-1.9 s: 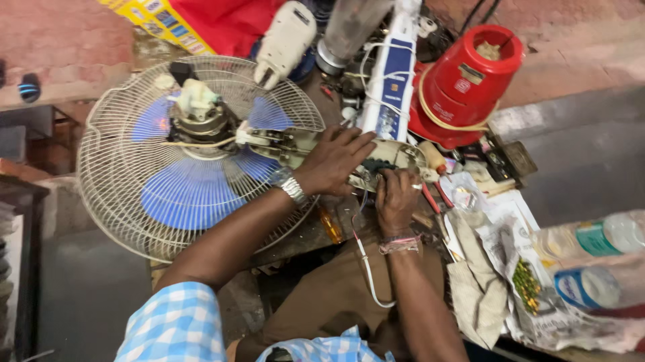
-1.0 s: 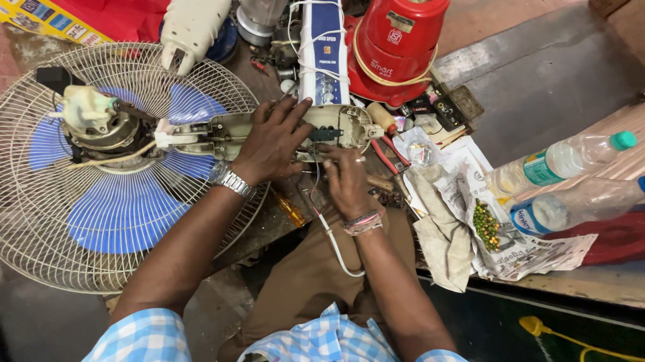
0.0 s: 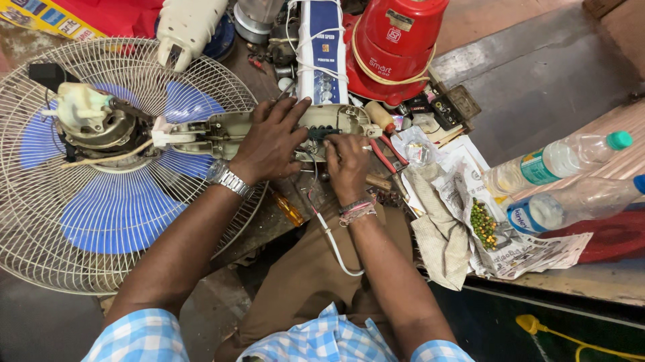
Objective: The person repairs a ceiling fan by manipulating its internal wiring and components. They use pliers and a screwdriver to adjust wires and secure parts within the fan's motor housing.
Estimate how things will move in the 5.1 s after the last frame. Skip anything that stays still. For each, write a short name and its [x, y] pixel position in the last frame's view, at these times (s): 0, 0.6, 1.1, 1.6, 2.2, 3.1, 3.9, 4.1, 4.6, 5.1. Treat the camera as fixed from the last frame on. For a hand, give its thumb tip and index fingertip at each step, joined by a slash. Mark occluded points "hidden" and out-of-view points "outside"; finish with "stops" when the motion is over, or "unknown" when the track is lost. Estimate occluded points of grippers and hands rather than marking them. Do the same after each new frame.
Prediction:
left hand: [297, 168]/[299, 137] [299, 167]/[302, 130] [297, 167]/[301, 130] [298, 166]/[297, 136] [296, 168]/[299, 139] [312, 148]/[304, 138] [315, 149]/[310, 142] [315, 149]/[308, 145] [315, 160]/[310, 152] [309, 146]/[299, 137]
right hand: [328, 143]/[329, 139] [323, 144]/[325, 137] [325, 146]/[327, 140] [328, 153]/[328, 146] [322, 156]/[323, 149] [329, 144]/[331, 136] [324, 141]/[325, 134] [320, 144]/[321, 134] [330, 144]/[330, 136] [326, 141]/[328, 133]

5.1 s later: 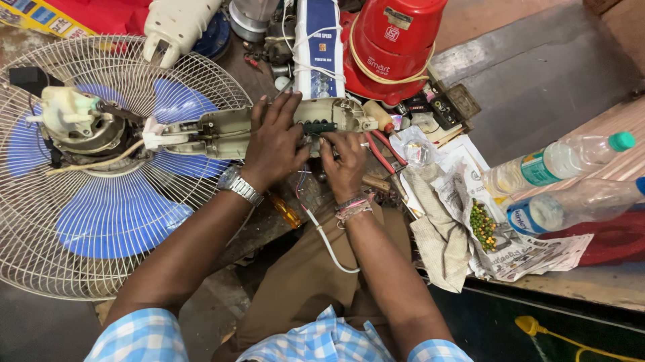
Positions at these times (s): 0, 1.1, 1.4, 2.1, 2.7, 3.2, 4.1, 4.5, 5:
white power cord with thin coloured wires: [326, 241] [327, 239] [326, 237] [324, 241] [324, 239] [325, 239] [320, 252] stops
left hand: [307, 146]/[296, 137] [308, 145]/[298, 140] [304, 146]/[299, 139] [305, 146]/[302, 138] [304, 151]/[297, 147] [303, 151]/[298, 149] [300, 158]/[291, 154] [299, 163]/[294, 153] [299, 164]/[293, 155]
right hand: [324, 141]/[326, 134] [315, 141]/[315, 132] [316, 138]/[317, 131] [314, 141]/[315, 133] [321, 139]/[322, 134] [319, 142]/[318, 133] [313, 145]/[313, 135] [310, 152]/[310, 140] [307, 154]/[309, 142]

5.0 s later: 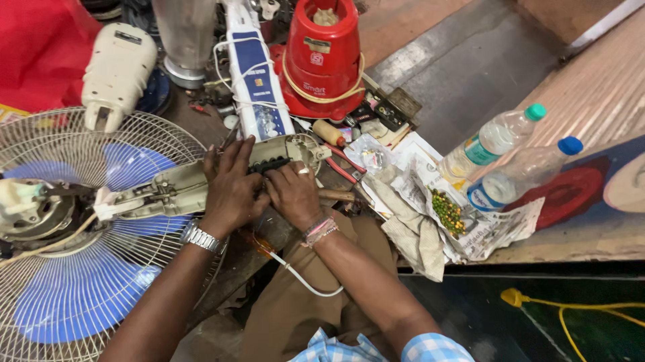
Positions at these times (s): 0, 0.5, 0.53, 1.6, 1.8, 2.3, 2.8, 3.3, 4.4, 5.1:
white power cord with thin coloured wires: [299, 279] [300, 279] [300, 279] [302, 264] [302, 264] [302, 264] [302, 264] [300, 294] [311, 273] [297, 265]
fan's open cream plastic base housing: [238, 175] [236, 176] [236, 175] [231, 158] stops
left hand: [263, 194]/[256, 188] [263, 195]/[256, 187] [263, 195]/[256, 187] [256, 171]/[246, 172] [267, 199]/[265, 188] outside [211, 231]/[219, 207] [232, 199]/[226, 205] [245, 179]/[241, 173] [252, 199]/[243, 188]
right hand: [269, 183]/[268, 172] [267, 178]/[277, 181] [266, 177]/[276, 181] [299, 184]/[293, 190] [302, 181]/[294, 185] [298, 189]/[291, 193] [291, 190]/[289, 188] [300, 176]/[296, 176] [274, 176]/[267, 165] [258, 178]/[259, 171]

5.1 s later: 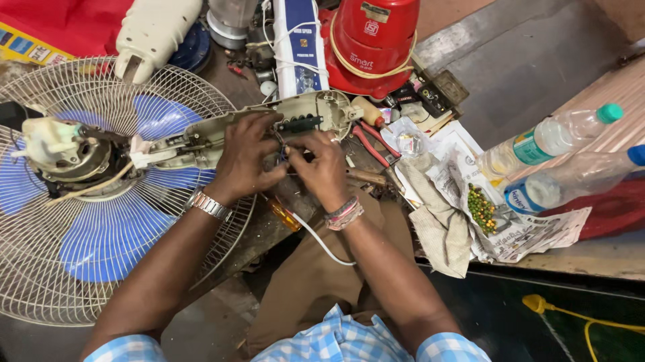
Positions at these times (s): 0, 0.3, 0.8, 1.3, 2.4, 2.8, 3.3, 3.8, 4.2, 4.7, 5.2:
red-handled pliers: [369, 138] [369, 138] [366, 135] [380, 136] [306, 142] [301, 141] [300, 147] [361, 148] [377, 170] [372, 164] [364, 156]
white power cord with thin coloured wires: [319, 240] [326, 239] [326, 237] [327, 237] [330, 233] [328, 232] [328, 232] [330, 239] stops
left hand: [282, 170]/[274, 157] [273, 154]/[267, 152] [278, 151]/[275, 143] [280, 151]/[278, 143] [277, 146]/[281, 134] [277, 147]/[285, 138] [276, 145]/[285, 135] [274, 147]/[281, 139] [273, 155]/[261, 155] [270, 159]/[259, 157] [282, 164]/[290, 142]
right hand: [292, 149]/[293, 142] [366, 137]/[372, 131] [370, 149]/[380, 142] [408, 140]/[397, 144] [341, 170]/[319, 143] [337, 162]/[316, 137] [322, 172]/[308, 152] [355, 167]/[360, 150] [388, 192]/[385, 170] [335, 142]/[339, 137] [303, 147]/[298, 138]

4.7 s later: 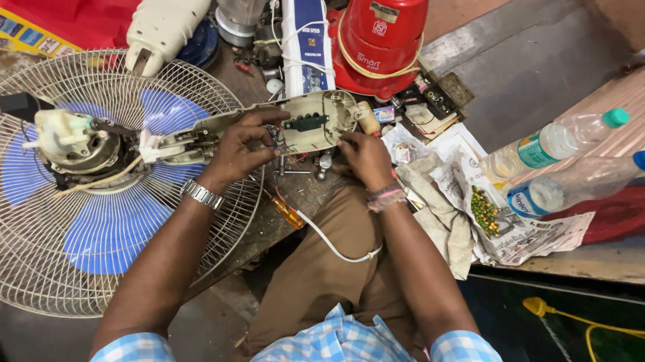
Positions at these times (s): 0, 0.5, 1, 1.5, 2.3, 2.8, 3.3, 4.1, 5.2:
white power cord with thin coloured wires: [328, 242] [330, 238] [330, 239] [316, 237] [346, 257] [345, 254] [343, 252] [348, 248] [347, 247]
left hand: [275, 156]/[264, 155] [287, 161]/[295, 140] [285, 142]/[285, 131] [282, 132]/[278, 120] [166, 87]/[140, 68] [194, 75]/[164, 58] [293, 159]/[290, 138] [294, 122]/[292, 129] [298, 118]/[301, 100]
right hand: [339, 142]/[343, 137] [308, 146]/[303, 136] [326, 141]/[330, 127] [302, 177]/[305, 164] [324, 178]/[318, 178] [314, 166]/[308, 171] [317, 166]/[310, 168] [321, 164]/[315, 168] [330, 163]/[323, 164]

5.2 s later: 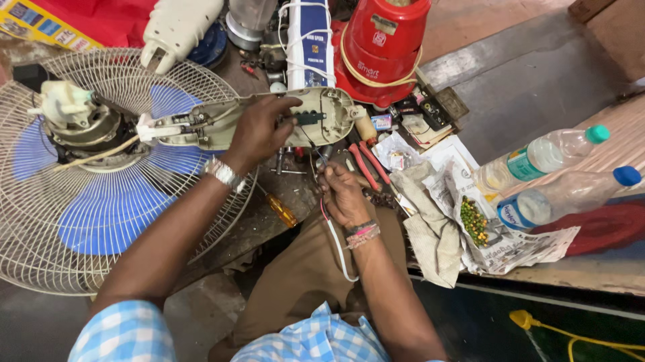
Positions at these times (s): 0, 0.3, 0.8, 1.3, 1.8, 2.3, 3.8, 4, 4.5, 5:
red-handled pliers: [364, 159] [364, 159] [364, 159] [364, 159] [364, 159] [364, 159] [380, 166] [397, 171] [322, 189] [315, 178]
white power cord with thin coloured wires: [339, 249] [329, 252] [315, 247] [318, 251] stops
left hand: [298, 120]/[302, 102] [312, 164]/[306, 152] [305, 165]/[302, 156] [306, 167]/[307, 159] [299, 161]/[298, 157] [303, 153]/[301, 149] [283, 170]/[284, 160] [288, 166]/[285, 161] [285, 160]/[282, 158] [293, 173]/[285, 170]
right hand: [327, 166]/[320, 166] [312, 172]/[307, 165] [320, 165]/[323, 156] [323, 159]/[322, 152] [375, 134]/[375, 124] [326, 162]/[330, 148] [397, 170]/[392, 177] [394, 212]/[387, 207] [329, 224]/[332, 199] [321, 212]/[322, 193]

